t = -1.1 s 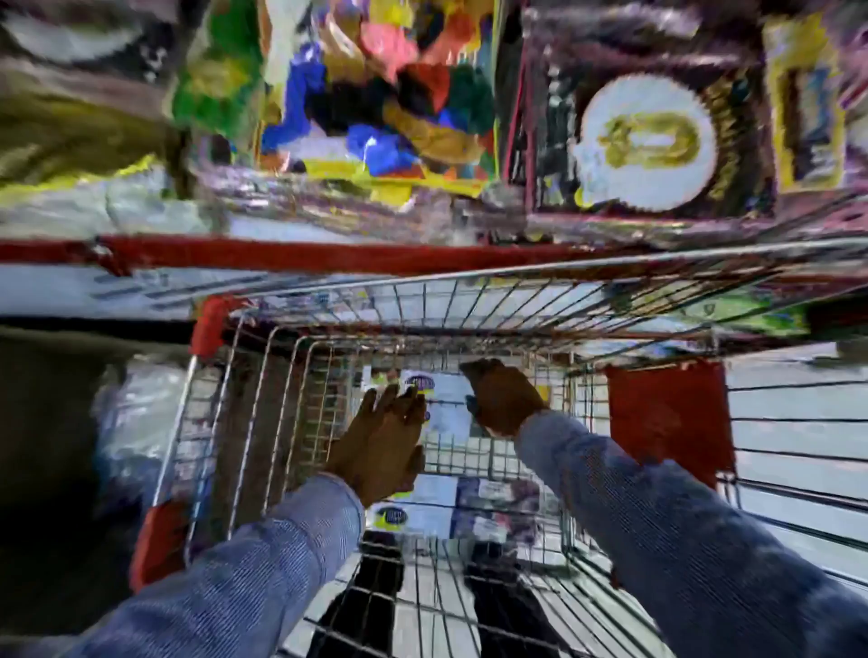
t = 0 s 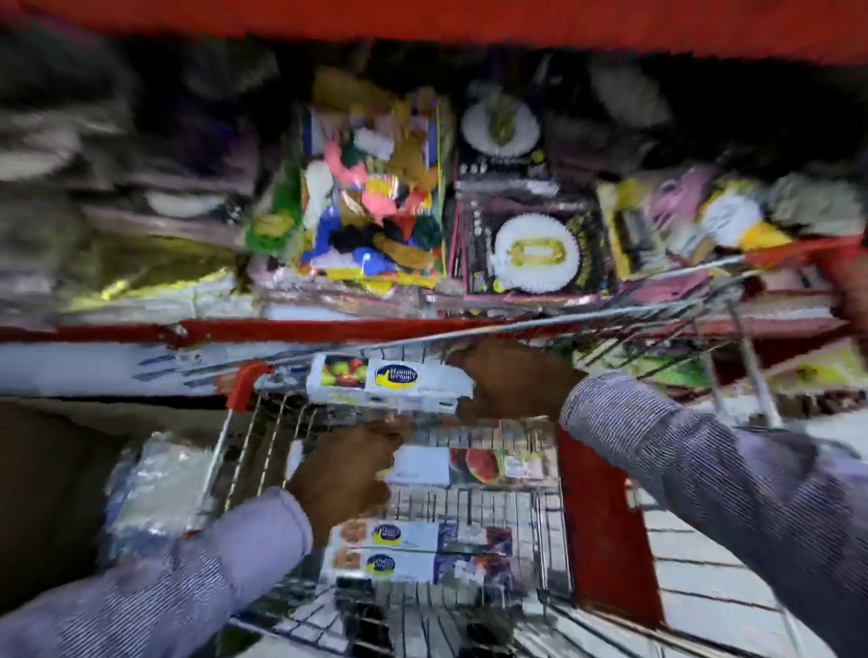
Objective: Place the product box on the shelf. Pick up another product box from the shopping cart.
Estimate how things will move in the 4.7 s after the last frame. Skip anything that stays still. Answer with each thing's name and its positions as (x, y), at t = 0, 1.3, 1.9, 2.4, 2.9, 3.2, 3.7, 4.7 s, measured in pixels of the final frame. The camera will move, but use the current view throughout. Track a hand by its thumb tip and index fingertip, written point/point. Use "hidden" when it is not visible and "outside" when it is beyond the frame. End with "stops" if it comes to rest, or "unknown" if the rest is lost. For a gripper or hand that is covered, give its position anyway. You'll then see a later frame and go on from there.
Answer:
light blue food wrap box with fruit print: (427, 383) outside outside outside outside outside hidden hidden
light blue food wrap box with watermelon print: (427, 465) outside outside outside outside stops
light blue and purple food wrap box: (422, 535) (422, 535) (422, 535) (422, 535) (422, 535) (422, 535) (422, 535) (425, 446)
light blue and purple food wrap box: (420, 566) (420, 566) (420, 566) (420, 566) (420, 566) (420, 566) (420, 566) (419, 544)
left hand: (384, 478)/(401, 420) outside outside outside (462, 78)/outside (395, 360)/(379, 269) (384, 501)/(374, 456) (394, 557)/(403, 525)
right hand: (453, 393)/(453, 358) outside outside outside outside (489, 331)/(505, 247) (437, 520)/(436, 475) (455, 472)/(456, 445)

